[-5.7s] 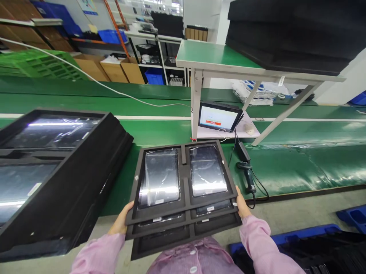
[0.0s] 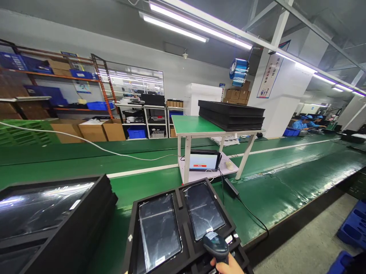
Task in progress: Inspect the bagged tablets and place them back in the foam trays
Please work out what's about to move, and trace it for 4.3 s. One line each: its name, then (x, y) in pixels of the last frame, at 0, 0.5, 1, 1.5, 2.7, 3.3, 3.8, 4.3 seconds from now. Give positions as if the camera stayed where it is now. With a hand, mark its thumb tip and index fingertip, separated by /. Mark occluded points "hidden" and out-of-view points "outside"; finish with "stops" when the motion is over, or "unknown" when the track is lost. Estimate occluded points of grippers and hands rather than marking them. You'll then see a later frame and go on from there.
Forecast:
black foam tray: hidden hidden (192, 264) outside (195, 270) stops
black handheld barcode scanner: (219, 252) (210, 266) outside outside outside outside outside outside

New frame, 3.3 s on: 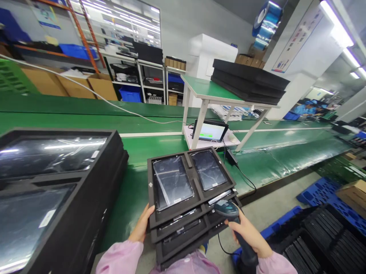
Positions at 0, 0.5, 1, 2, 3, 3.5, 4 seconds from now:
black handheld barcode scanner: (235, 225) (243, 217) (244, 218) (240, 232) (202, 260) (204, 265) outside
left hand: (154, 205)/(156, 199) (154, 207)/(155, 201) (154, 207)/(156, 202) (154, 207)/(157, 202) (156, 206)/(159, 200) (156, 205)/(159, 202) (159, 196)/(162, 201)
right hand: (229, 224)/(228, 205) (238, 216)/(235, 198) (239, 218)/(237, 201) (235, 229)/(232, 214) (197, 264)/(200, 232) (201, 271)/(203, 236) outside/(205, 250)

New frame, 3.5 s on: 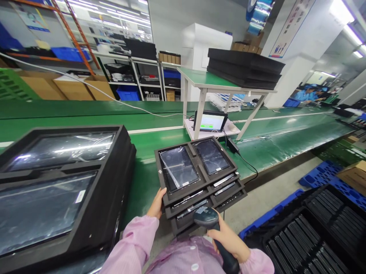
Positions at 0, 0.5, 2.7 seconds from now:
black handheld barcode scanner: (214, 231) (219, 245) (251, 173)
left hand: (167, 189)/(169, 187) (169, 180)/(172, 184) (170, 190)/(172, 192)
right hand: (211, 235)/(211, 211) (216, 250)/(214, 223) (246, 170)/(246, 167)

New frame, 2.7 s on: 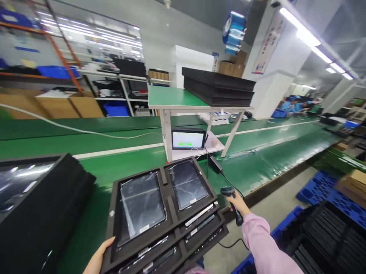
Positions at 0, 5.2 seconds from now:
black handheld barcode scanner: (233, 202) (211, 184)
right hand: (227, 198)/(228, 193) (151, 201)/(149, 188)

